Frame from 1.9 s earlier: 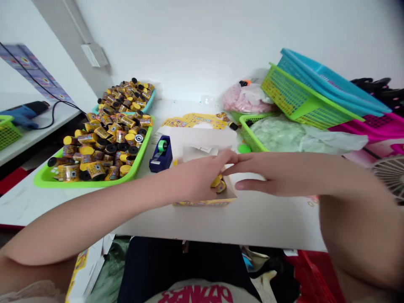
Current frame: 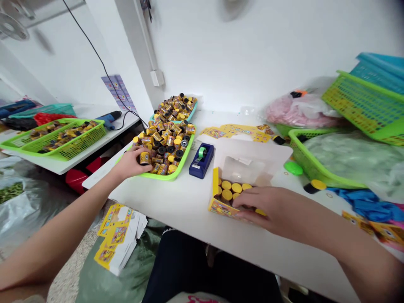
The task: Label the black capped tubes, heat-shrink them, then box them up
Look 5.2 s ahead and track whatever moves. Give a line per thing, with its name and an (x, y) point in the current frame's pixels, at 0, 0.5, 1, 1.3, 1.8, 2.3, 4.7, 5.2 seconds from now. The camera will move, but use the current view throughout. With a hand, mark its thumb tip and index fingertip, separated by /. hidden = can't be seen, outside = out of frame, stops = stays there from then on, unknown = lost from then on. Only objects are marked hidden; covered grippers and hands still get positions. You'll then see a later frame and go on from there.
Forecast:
bunch of yellow labeled tubes: (145, 157) (184, 173) (211, 181) (217, 172) (196, 180) (196, 181) hidden hidden
left hand: (153, 166)/(152, 156) (186, 180)/(189, 163) (220, 194)/(219, 169) (222, 185)/(227, 149) (208, 186)/(214, 173) (203, 171)/(208, 162) (169, 149)/(161, 135) (171, 145)/(164, 120)
right hand: (240, 209)/(239, 213) (206, 198)/(210, 174) (239, 193)/(226, 170) (238, 172)/(212, 159) (250, 207)/(237, 195) (234, 198)/(229, 189) (227, 195)/(222, 195) (256, 207)/(248, 207)

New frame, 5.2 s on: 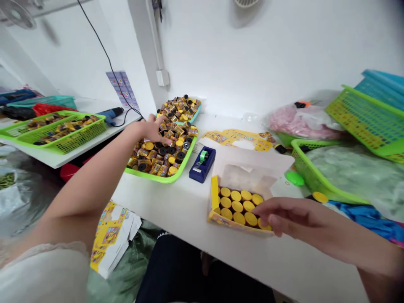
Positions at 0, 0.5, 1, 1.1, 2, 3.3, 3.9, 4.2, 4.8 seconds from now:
bunch of yellow labeled tubes: hidden hidden hidden hidden (177, 107) (238, 189) (233, 197) (230, 197) (240, 202)
right hand: (261, 218)/(250, 217) (258, 216)/(250, 220) (258, 217)/(247, 220) (261, 221)/(249, 224) (269, 229)/(255, 227) (240, 191)/(234, 180) (225, 192)/(225, 188) (228, 196)/(223, 185) (245, 214)/(237, 197)

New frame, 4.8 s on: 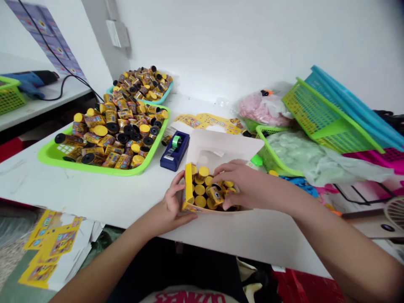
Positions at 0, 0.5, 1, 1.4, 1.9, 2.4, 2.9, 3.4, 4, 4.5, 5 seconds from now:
bunch of yellow labeled tubes: (213, 189) (215, 181) (215, 179) (223, 185) (218, 187) (215, 185) (222, 184) (221, 180) (213, 175) stops
left hand: (194, 217)/(188, 186) (193, 214)/(188, 187) (193, 214)/(188, 187) (193, 214)/(188, 187) (193, 215)/(188, 187) (194, 214)/(188, 187) (193, 214)/(188, 187) (194, 214)/(189, 188) (191, 221)/(184, 207) (161, 140)/(169, 134) (171, 133)/(177, 122)
right hand: (218, 199)/(211, 183) (214, 189)/(216, 183) (218, 169)/(215, 173) (236, 177)/(233, 175) (225, 188)/(226, 187) (217, 192)/(221, 184) (226, 181)/(223, 170) (232, 202)/(232, 195) (224, 187)/(228, 184) (253, 166)/(253, 172) (265, 168)/(266, 175)

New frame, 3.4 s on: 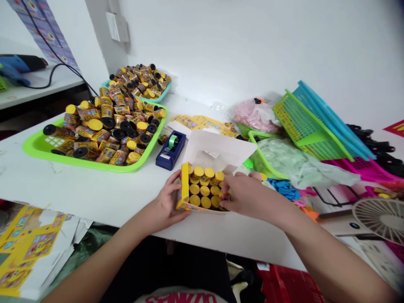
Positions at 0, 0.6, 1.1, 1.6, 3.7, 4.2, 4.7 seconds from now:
bunch of yellow labeled tubes: (216, 179) (208, 175) stops
left hand: (188, 213)/(185, 186) (185, 219)/(180, 204) (159, 138)/(167, 133) (168, 132)/(175, 122) (135, 99)/(129, 98) (126, 120)/(129, 117) unknown
right hand: (225, 201)/(225, 194) (218, 187)/(221, 184) (247, 167)/(246, 173) (256, 170)/(257, 177) unknown

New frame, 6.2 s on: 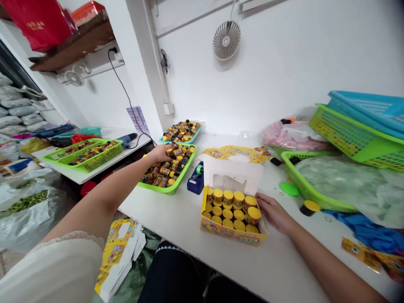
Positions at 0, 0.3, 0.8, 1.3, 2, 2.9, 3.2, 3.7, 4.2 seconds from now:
bunch of yellow labeled tubes: (172, 151) (158, 138) (214, 184) (201, 187) (196, 188) (189, 179) (196, 188) (213, 197) (195, 192)
left hand: (174, 157)/(172, 151) (164, 138)/(160, 129) (224, 193)/(217, 177) (205, 181)/(202, 174) (198, 177)/(193, 175) (197, 181)/(186, 172) (205, 193)/(200, 178) (211, 206)/(213, 178) (204, 202)/(199, 178)
right hand: (249, 198)/(249, 199) (274, 183)/(271, 186) (216, 185)/(216, 172) (245, 211)/(238, 207) (230, 212)/(223, 202) (217, 212)/(212, 205) (219, 208)/(214, 204) (218, 207)/(213, 199) (212, 205)/(209, 191)

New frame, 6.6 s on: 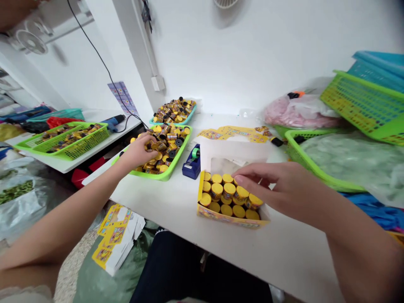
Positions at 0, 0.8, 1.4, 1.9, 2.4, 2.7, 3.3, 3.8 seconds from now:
bunch of yellow labeled tubes: (153, 146) (132, 146) (163, 173) (205, 181) (184, 183) (172, 185) (222, 221) (216, 194)
left hand: (157, 152)/(156, 144) (131, 129)/(135, 128) (160, 143)/(161, 155) (204, 154)/(208, 162) unknown
right hand: (237, 179)/(234, 184) (231, 187)/(223, 183) (211, 189)/(206, 164) (221, 180)/(218, 169) (240, 181)/(218, 170) (224, 210)/(213, 203) (246, 206)/(208, 201) (237, 211)/(207, 208)

